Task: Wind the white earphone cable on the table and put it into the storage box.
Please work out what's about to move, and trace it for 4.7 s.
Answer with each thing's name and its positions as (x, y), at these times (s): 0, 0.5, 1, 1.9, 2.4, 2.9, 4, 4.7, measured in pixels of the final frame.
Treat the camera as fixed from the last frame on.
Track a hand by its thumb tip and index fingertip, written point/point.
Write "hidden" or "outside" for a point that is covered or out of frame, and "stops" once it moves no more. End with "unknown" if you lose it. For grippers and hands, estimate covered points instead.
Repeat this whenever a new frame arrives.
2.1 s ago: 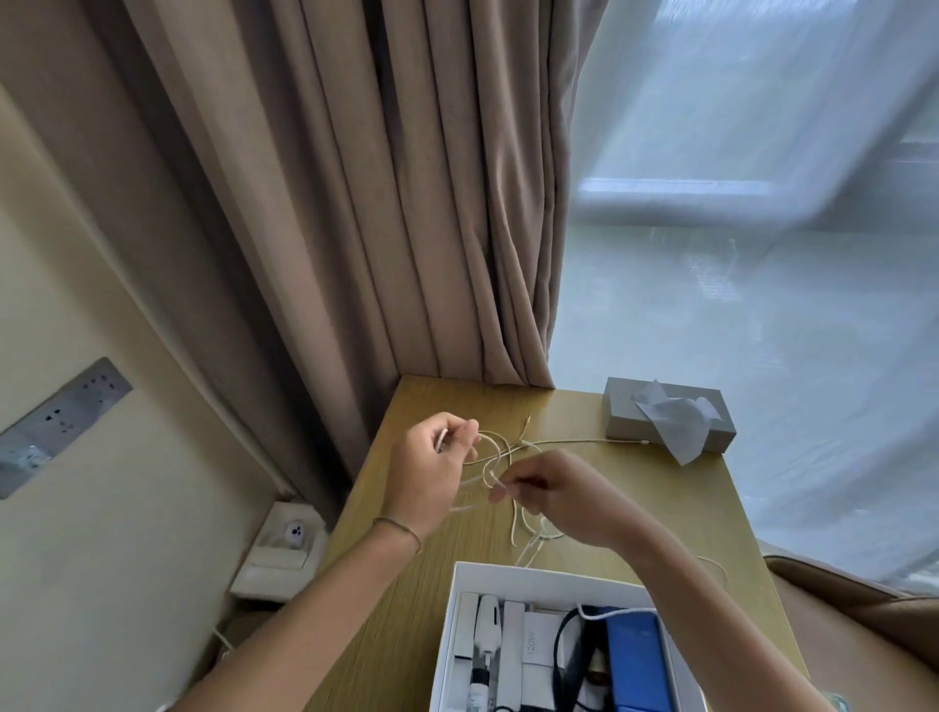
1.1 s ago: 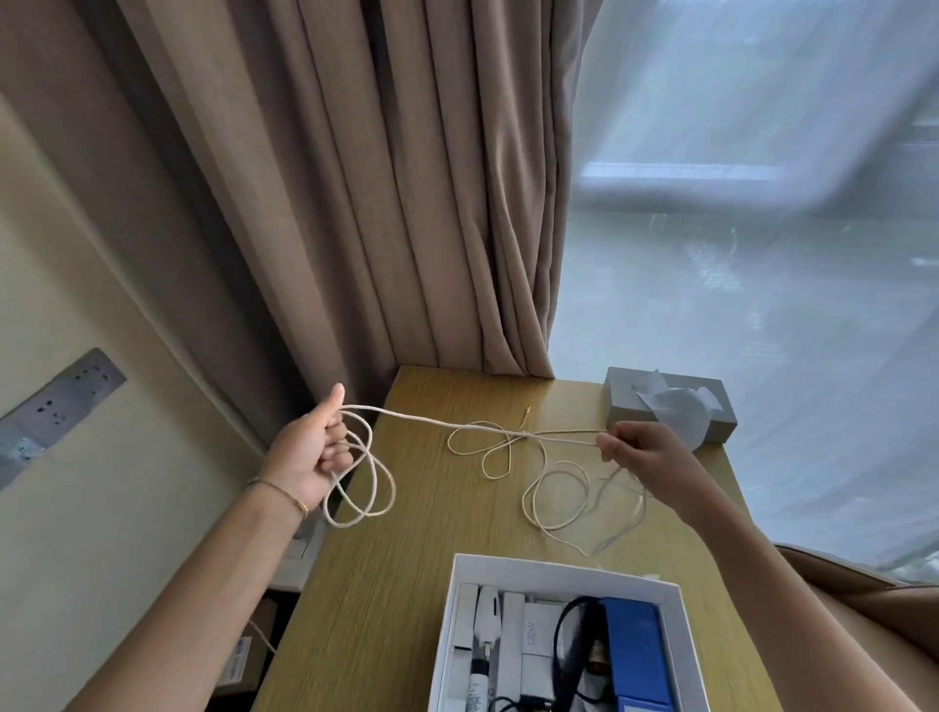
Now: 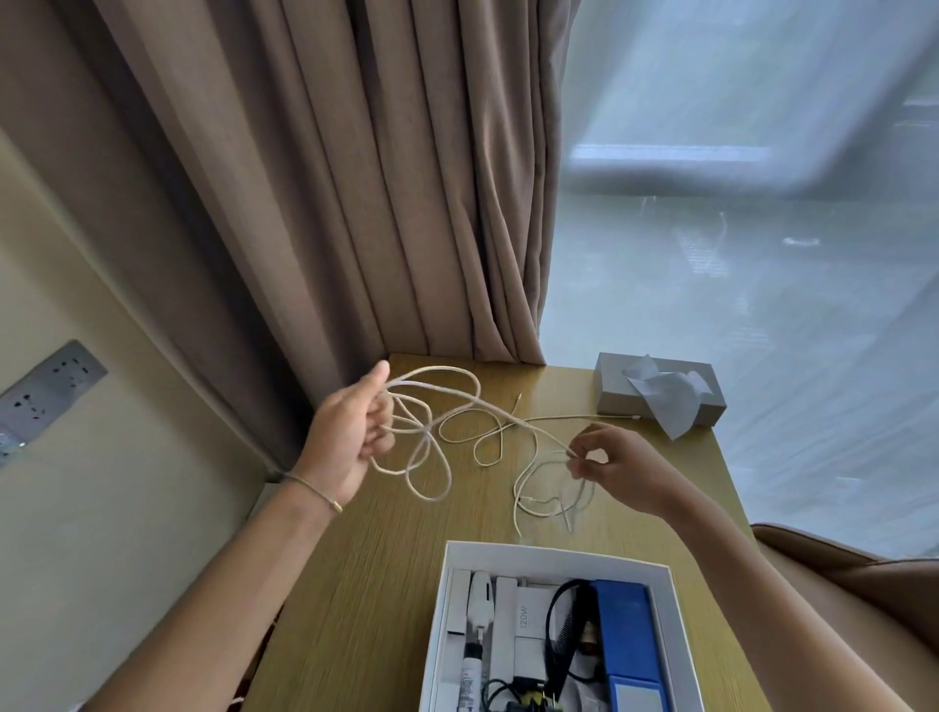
long white cable: (423, 423) (352, 422) (493, 474) (394, 403) (447, 471) (492, 528) (532, 642) (541, 657)
white cable: (546, 492) (546, 492) (546, 492) (546, 492) (546, 492) (546, 492) (546, 492) (602, 453)
left hand: (388, 366)/(364, 408) (298, 377)/(294, 407) (485, 414)/(496, 469) (328, 332)/(327, 388) (403, 393)/(392, 457) (450, 461)/(445, 511) (487, 604)/(493, 581) (514, 516)/(524, 510)
right hand: (566, 463)/(566, 470) (583, 450)/(587, 470) (489, 462)/(488, 482) (551, 491)/(554, 515) (498, 539)/(491, 435) (538, 589)/(541, 595) (623, 643)/(579, 584) (570, 508)/(568, 517)

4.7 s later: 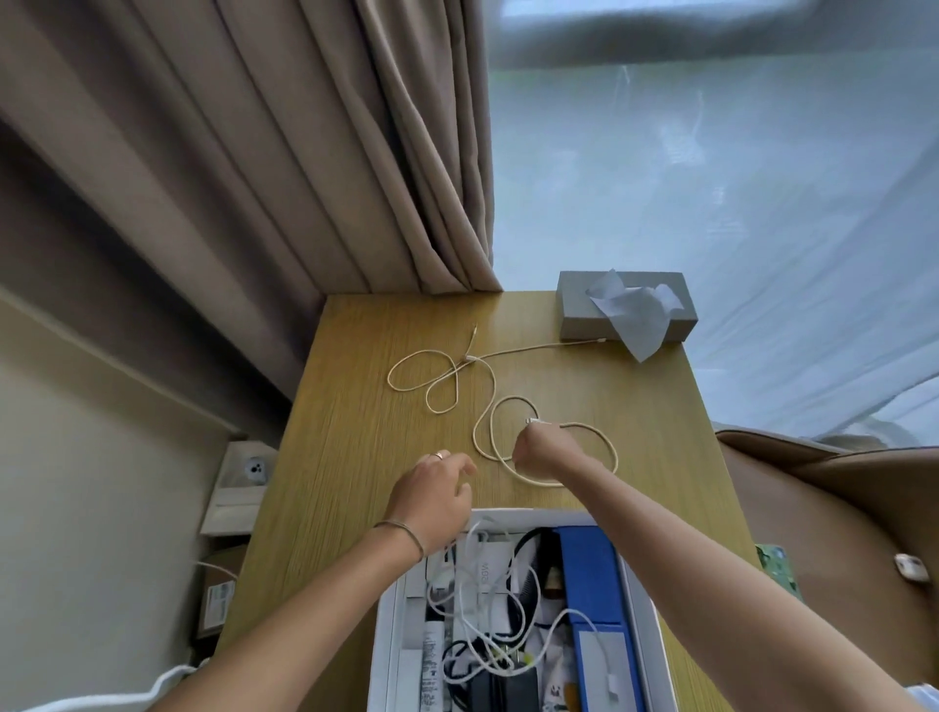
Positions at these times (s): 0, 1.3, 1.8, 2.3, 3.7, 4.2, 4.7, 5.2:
white cable: (528, 445) (517, 433) (366, 427) (291, 436) (522, 589) (525, 591) hidden hidden
left hand: (463, 478)/(475, 468) (575, 390)/(528, 387) (372, 237)/(313, 308) (197, 283)/(136, 325) (464, 552)/(477, 621) (420, 499)/(415, 494) (416, 493)/(418, 518) (417, 488)/(422, 511)
right hand: (530, 454)/(528, 462) (534, 383)/(544, 372) (428, 474)/(439, 473) (505, 436)/(530, 462) (606, 568)/(592, 566) (484, 448)/(461, 446) (460, 377)/(459, 364) (450, 378)/(457, 372)

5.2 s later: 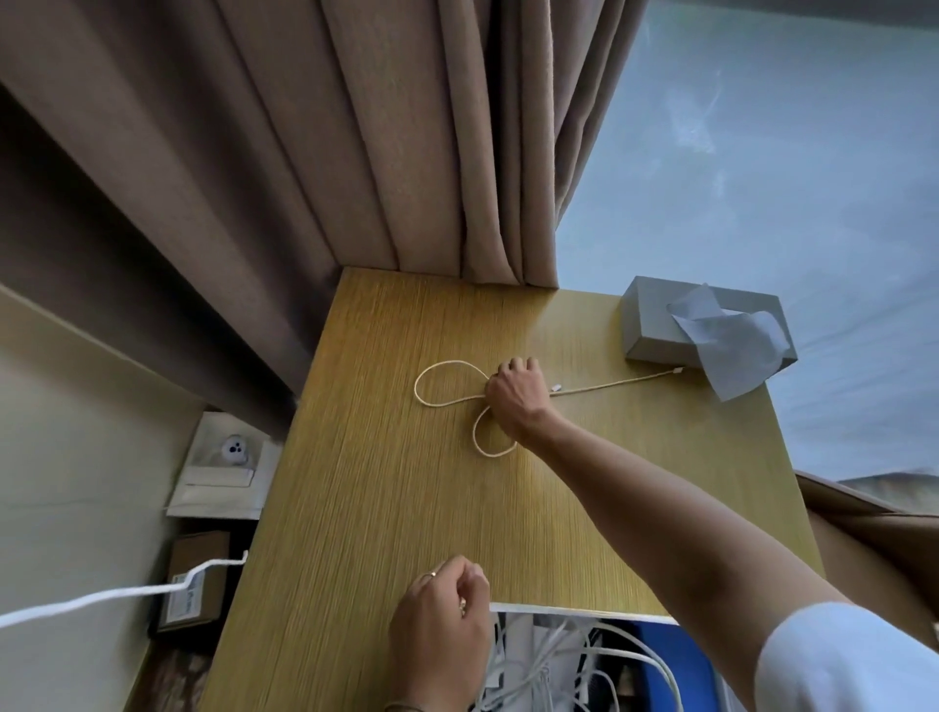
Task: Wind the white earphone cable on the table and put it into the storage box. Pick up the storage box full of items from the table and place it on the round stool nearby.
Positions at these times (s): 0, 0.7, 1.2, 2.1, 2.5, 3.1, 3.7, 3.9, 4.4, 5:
thin white cable: (491, 399) (556, 375) (736, 545) outside outside outside hidden hidden hidden hidden
left hand: (474, 567)/(480, 599) (495, 552)/(515, 570) (534, 515)/(568, 522) outside outside outside/(586, 698) outside outside outside outside
right hand: (496, 395)/(504, 387) (554, 356)/(528, 352) (691, 466)/(650, 465) outside outside/(587, 707) outside outside outside outside outside

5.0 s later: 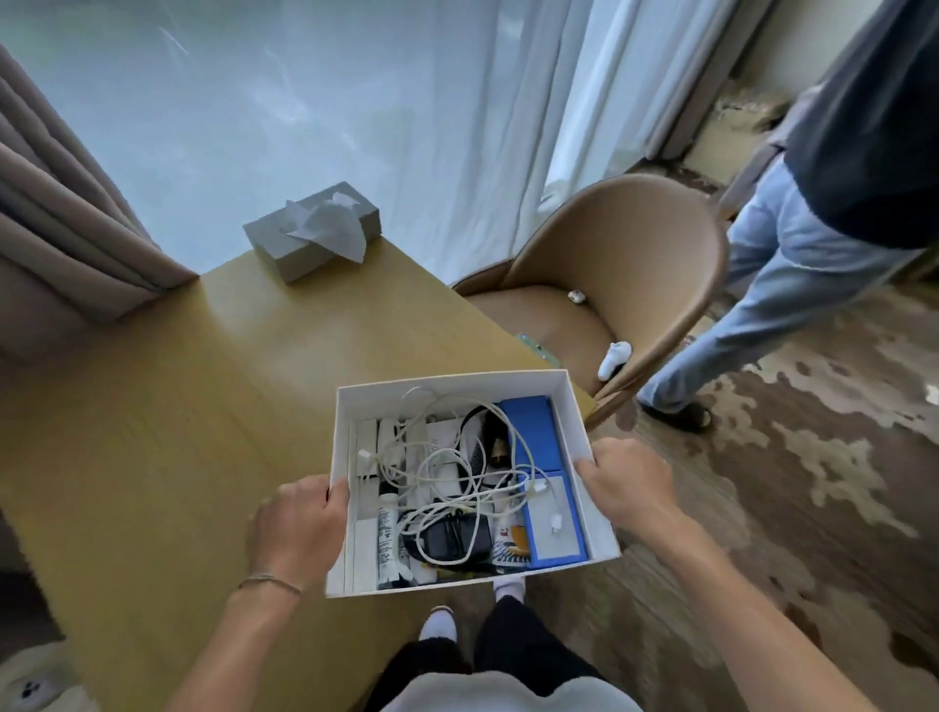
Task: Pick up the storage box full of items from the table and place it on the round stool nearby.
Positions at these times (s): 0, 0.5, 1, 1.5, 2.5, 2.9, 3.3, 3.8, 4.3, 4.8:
left hand: (335, 479)/(323, 529) (506, 491)/(480, 531) outside outside unknown
right hand: (583, 448)/(602, 480) (789, 629)/(815, 687) outside unknown

